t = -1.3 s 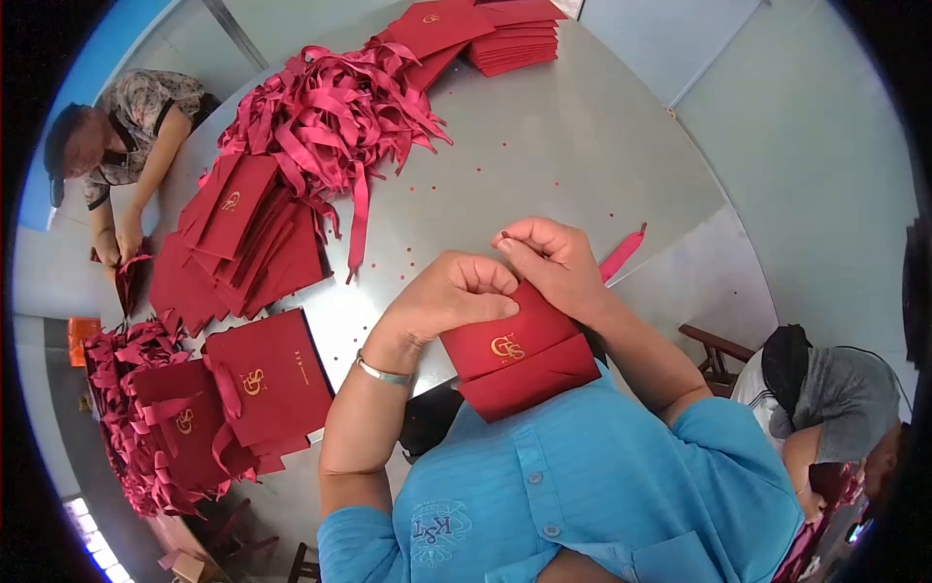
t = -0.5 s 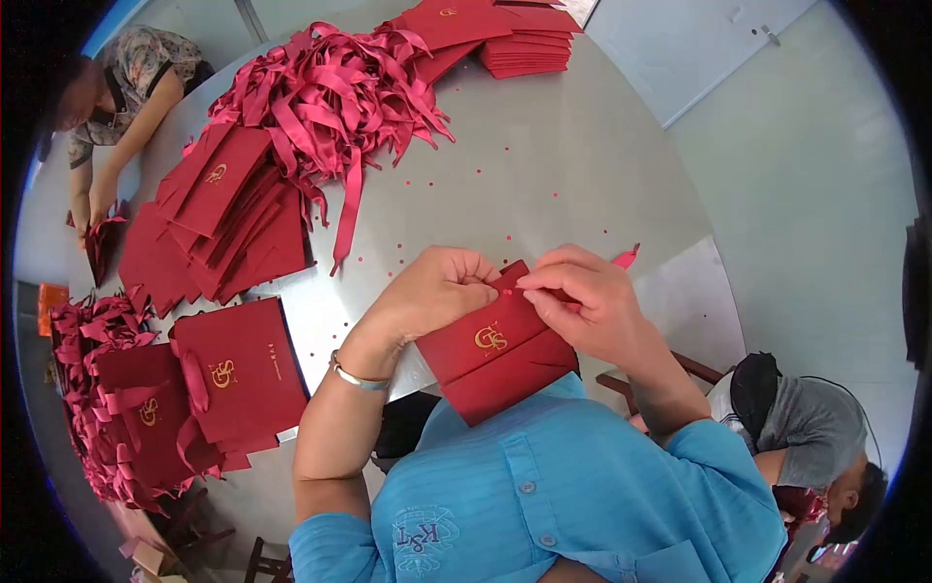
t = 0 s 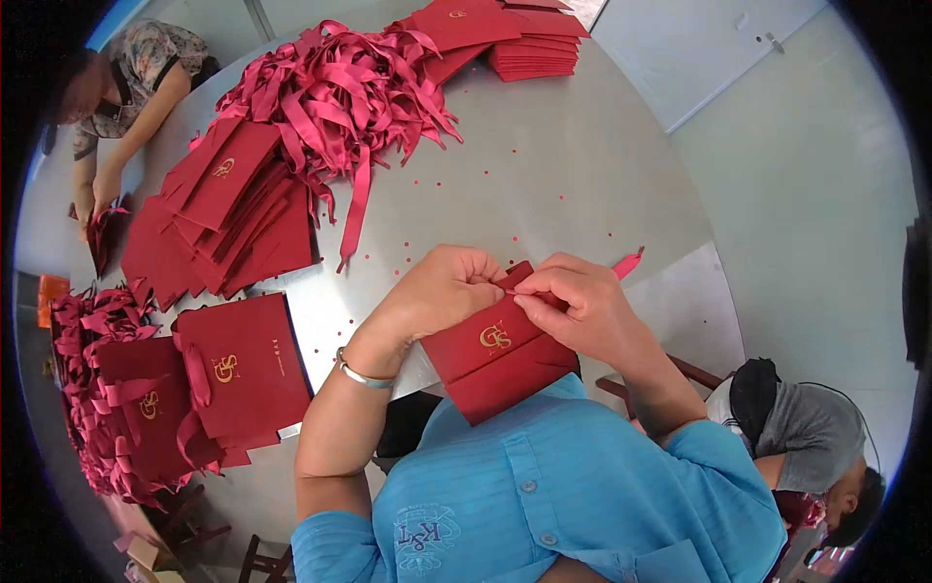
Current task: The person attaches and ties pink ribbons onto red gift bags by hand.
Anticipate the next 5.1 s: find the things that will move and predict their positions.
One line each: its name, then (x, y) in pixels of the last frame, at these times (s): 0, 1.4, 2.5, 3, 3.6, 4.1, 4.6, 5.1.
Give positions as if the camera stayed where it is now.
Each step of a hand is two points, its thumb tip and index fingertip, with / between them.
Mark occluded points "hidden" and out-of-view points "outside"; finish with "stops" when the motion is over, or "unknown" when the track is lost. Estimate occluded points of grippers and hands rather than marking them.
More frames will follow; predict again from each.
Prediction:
red gift bag with gold logo: (501, 347) (495, 348) (518, 359) (516, 357) (508, 345) stops
pink ribbon: (565, 302) (619, 270) (576, 317) (577, 320) (559, 290) (558, 290) (534, 295) (567, 308)
left hand: (495, 295)/(506, 290) (487, 286)/(507, 277) (518, 314)/(511, 295) (512, 311)/(505, 301) (497, 294)/(496, 286) (497, 294)/(497, 283) (511, 291)/(522, 272) (501, 287)/(508, 275)
right hand: (525, 299)/(527, 290) (510, 293)/(518, 283) (534, 290)/(508, 287) (530, 293)/(501, 290) (485, 200)/(484, 193) (483, 194)/(483, 188) (560, 304)/(566, 289) (613, 316)/(602, 298)

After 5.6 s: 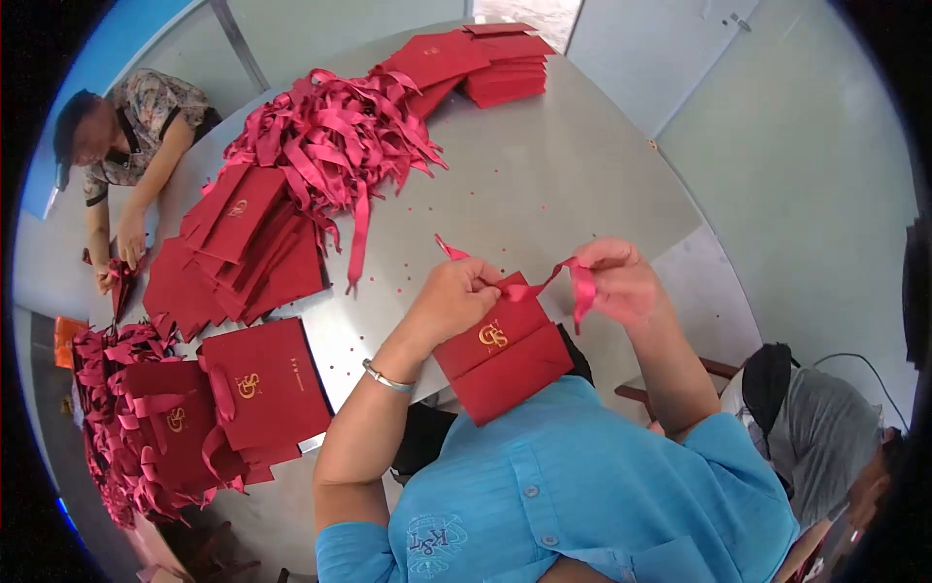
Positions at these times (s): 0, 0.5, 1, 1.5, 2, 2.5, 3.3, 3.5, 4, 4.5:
pink ribbon: (536, 289) (528, 256) (524, 248) (543, 243) (528, 263) (477, 294) (514, 296) (516, 299) (528, 295) (544, 293)
left hand: (493, 292)/(498, 286) (496, 292)/(498, 287) (495, 292)/(495, 288) (493, 292)/(494, 290) (490, 289)/(490, 290) (506, 302)/(503, 286) (474, 290)/(479, 280) (471, 292)/(475, 282) (449, 311)/(463, 291) (461, 312)/(475, 304)
right hand: (595, 278)/(582, 260) (568, 225)/(560, 188) (566, 212)/(561, 184) (584, 186)/(578, 178) (595, 181)/(574, 198) (484, 298)/(477, 298) (502, 276)/(500, 278) (505, 280)/(504, 283) (520, 278)/(522, 281) (537, 273)/(540, 276)

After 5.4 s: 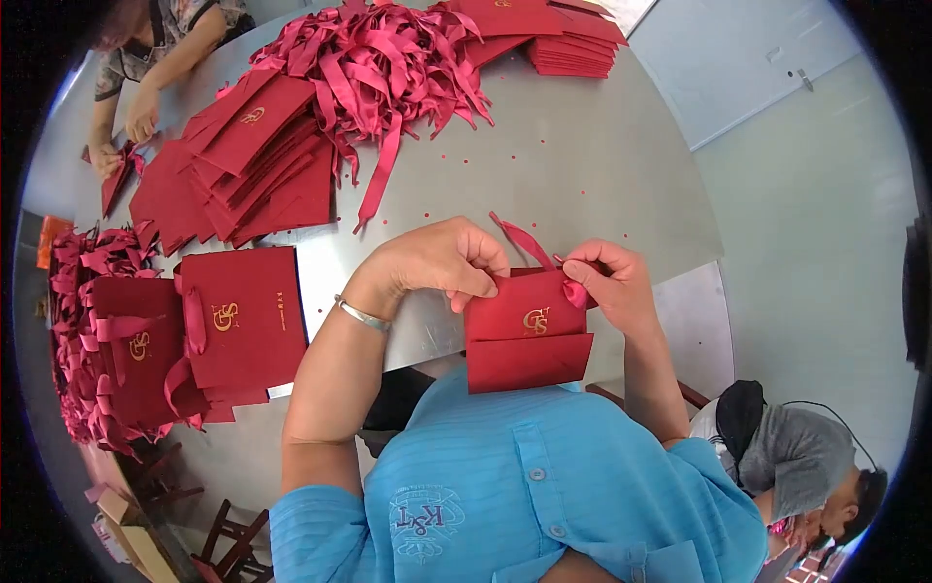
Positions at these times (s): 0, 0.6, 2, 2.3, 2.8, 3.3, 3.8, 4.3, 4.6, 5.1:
pink ribbon: (574, 291) (576, 291) (533, 246) (535, 242) (530, 237) (530, 237) (539, 237) stops
left hand: (490, 296)/(498, 292) (499, 291)/(501, 290) (506, 287)/(513, 257) (510, 283)/(512, 251) (512, 281)/(520, 272) (513, 281)/(517, 277) (514, 287)/(512, 279) (509, 289)/(517, 280) stops
right hand: (569, 265)/(568, 270) (575, 265)/(574, 270) (541, 262)/(543, 259) (546, 259)/(547, 256) (544, 255)/(547, 251) (541, 257)/(545, 252) (560, 256)/(561, 250) (550, 283)/(547, 278) (549, 288)/(548, 285) (550, 288)/(548, 291)

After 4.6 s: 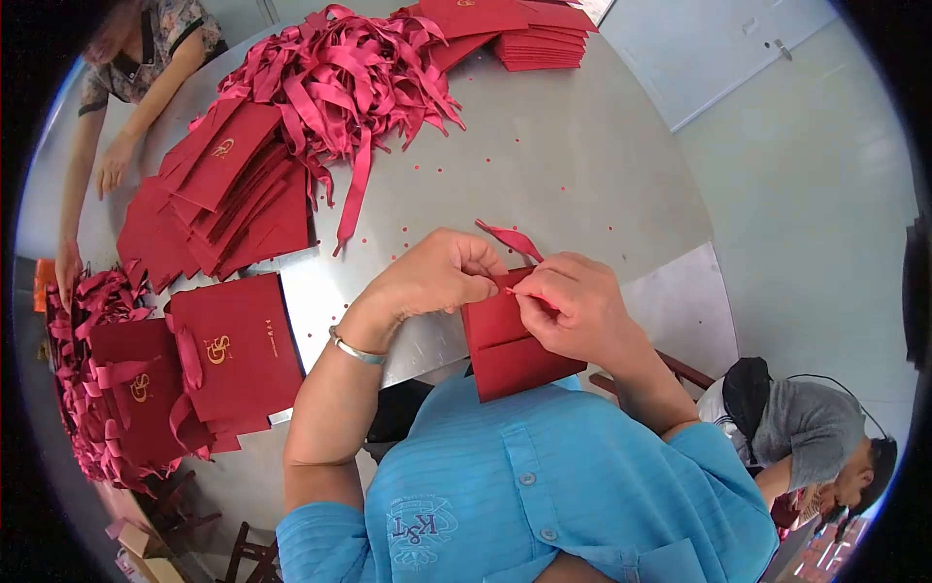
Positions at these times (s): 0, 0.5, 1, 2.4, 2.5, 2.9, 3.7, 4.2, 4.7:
red gift bag with gold logo: (521, 338) (522, 340) (508, 352) (545, 333) (547, 330) (546, 332) (556, 335) (540, 325) (542, 324)
pink ribbon: (520, 243) (524, 244) (523, 236) (571, 303) (571, 301) (573, 312) (544, 309) (535, 283) (524, 276)
left hand: (494, 291)/(503, 283) (492, 291)/(499, 286) (489, 287)/(492, 287) (515, 305)/(517, 294) (515, 302)/(516, 289) (510, 303)/(508, 291) (516, 312)/(512, 298) (502, 299)/(499, 284) (494, 292)/(491, 283)
right hand: (532, 293)/(530, 292) (534, 293)/(531, 297) (513, 296)/(514, 293) (532, 265)/(504, 254) (531, 265)/(502, 253) (529, 283)/(496, 276) (500, 222)/(480, 208) (573, 210)/(569, 204) (539, 223)/(548, 229)

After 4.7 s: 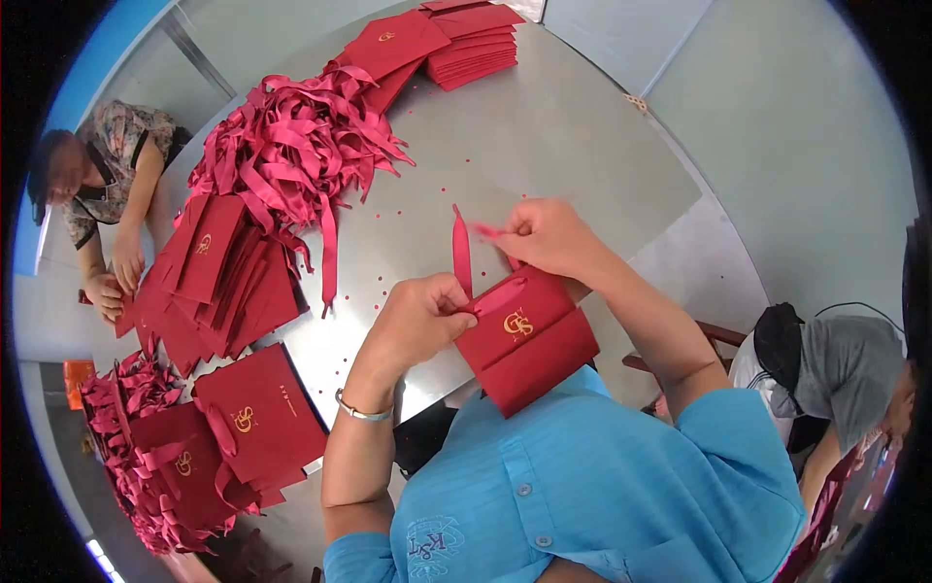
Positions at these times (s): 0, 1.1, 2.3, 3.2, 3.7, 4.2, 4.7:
red gift bag with gold logo: (524, 340) (515, 342) (515, 339) (504, 370) (502, 368) (486, 369) (486, 366)
pink ribbon: (499, 296) (479, 293) (491, 291) (496, 314) (493, 317) (468, 325) (465, 321)
left hand: (472, 319)/(465, 312) (443, 305)/(437, 288) (458, 306)/(455, 281) (489, 317)/(487, 310) (480, 317)/(480, 314) (431, 274)/(414, 274) (428, 273)/(411, 265)
right hand: (501, 240)/(513, 243) (501, 290)/(494, 282) (537, 248)/(536, 248) (494, 292)/(509, 294) (496, 279)/(511, 286) (486, 282)/(496, 266) (464, 274)/(462, 245)

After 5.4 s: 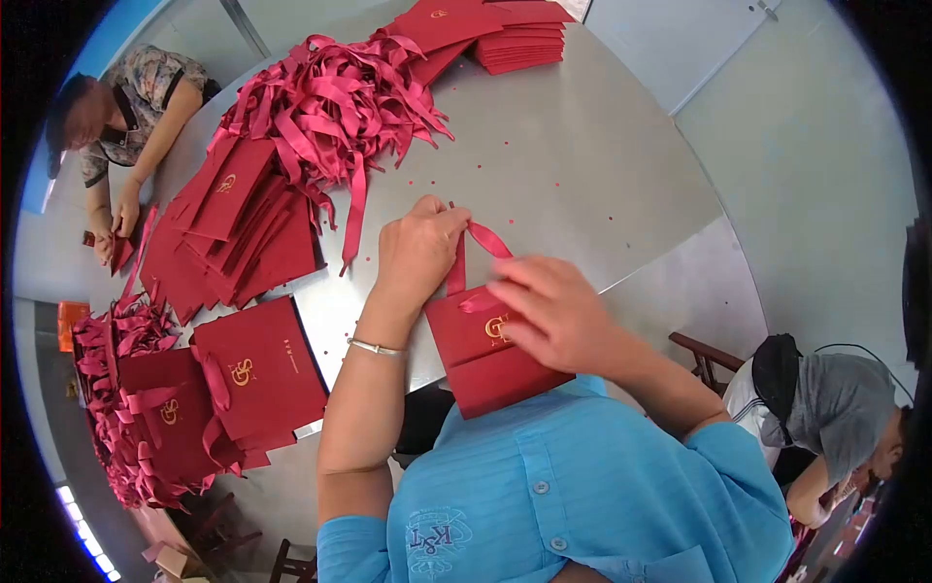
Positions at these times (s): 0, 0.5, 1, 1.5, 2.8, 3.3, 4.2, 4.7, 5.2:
pink ribbon: (478, 300) (471, 306) (469, 305) (467, 308) (463, 294) (474, 299) (504, 289) (504, 293) (482, 296)
left hand: (459, 223)/(464, 217) (452, 223)/(456, 213) (439, 224)/(439, 203) (451, 223)/(442, 212) (445, 296)/(454, 282) (445, 291)/(455, 282) (492, 293)/(486, 285) (489, 301)/(486, 291) (428, 231)/(415, 235)
right hand: (509, 320)/(500, 280) (492, 367)/(481, 307) (492, 365)/(482, 306) (492, 367)/(481, 310) (469, 308)/(470, 302) (491, 277)/(491, 267) (505, 261)/(518, 260) (507, 255)/(515, 256) (534, 256)/(543, 252)

